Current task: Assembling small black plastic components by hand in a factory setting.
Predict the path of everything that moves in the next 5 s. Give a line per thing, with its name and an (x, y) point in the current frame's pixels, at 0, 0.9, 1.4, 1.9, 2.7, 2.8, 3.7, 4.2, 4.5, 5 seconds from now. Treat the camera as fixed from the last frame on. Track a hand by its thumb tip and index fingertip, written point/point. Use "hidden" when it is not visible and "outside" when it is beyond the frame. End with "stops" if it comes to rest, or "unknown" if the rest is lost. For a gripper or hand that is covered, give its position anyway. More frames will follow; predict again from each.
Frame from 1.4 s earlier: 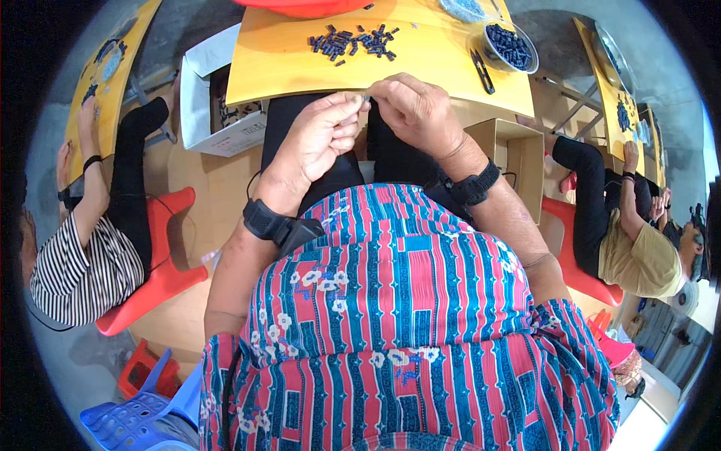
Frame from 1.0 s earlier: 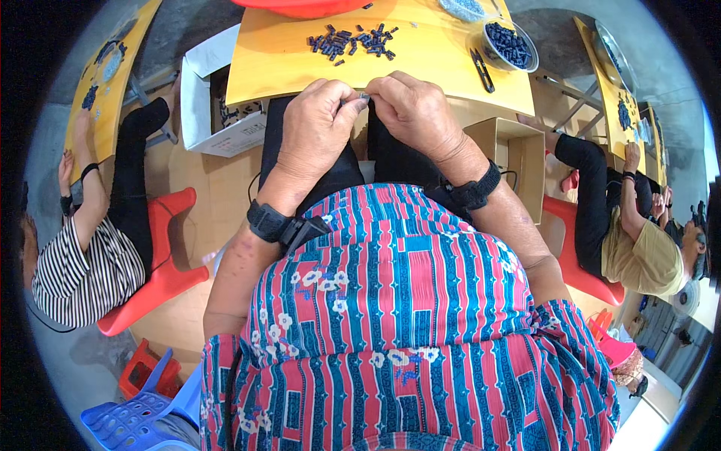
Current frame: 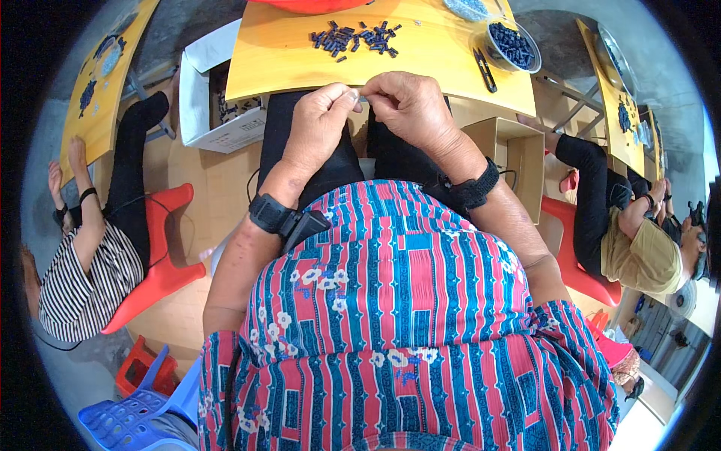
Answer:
right hand: (374, 94)/(368, 90) (367, 95)/(365, 99) (375, 99)/(369, 100) (373, 100)/(368, 109) (378, 101)/(370, 113) (377, 96)/(370, 109) (371, 98)/(370, 98) stops

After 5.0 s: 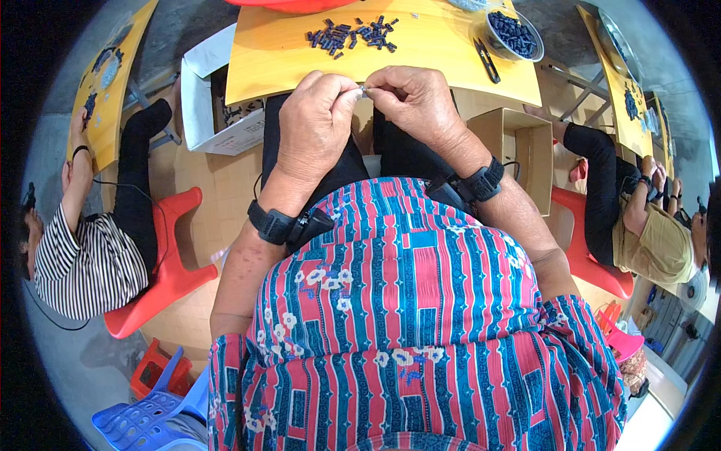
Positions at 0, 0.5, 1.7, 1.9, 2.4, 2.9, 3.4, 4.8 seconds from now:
right hand: (374, 94)/(370, 90) (372, 94)/(369, 88) (366, 89)/(364, 85) (363, 89)/(358, 89) (361, 91)/(359, 90) (361, 91)/(360, 95) (361, 86)/(359, 97) (369, 82)/(363, 97)

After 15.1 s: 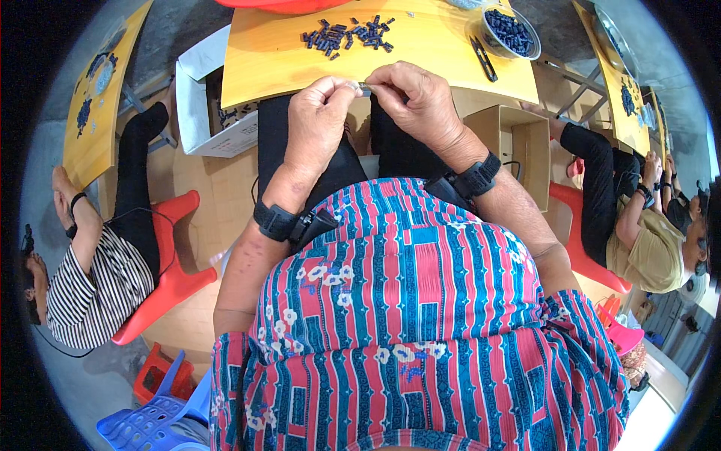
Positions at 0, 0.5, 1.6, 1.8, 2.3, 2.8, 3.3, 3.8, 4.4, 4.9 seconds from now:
right hand: (376, 88)/(373, 82) (377, 72)/(369, 95) (380, 75)/(372, 90) (377, 75)/(368, 99) (375, 81)/(371, 96) (378, 86)/(379, 88) (376, 85)/(379, 85) (382, 84)/(380, 81) (379, 84)/(373, 81) (377, 84)/(374, 89)

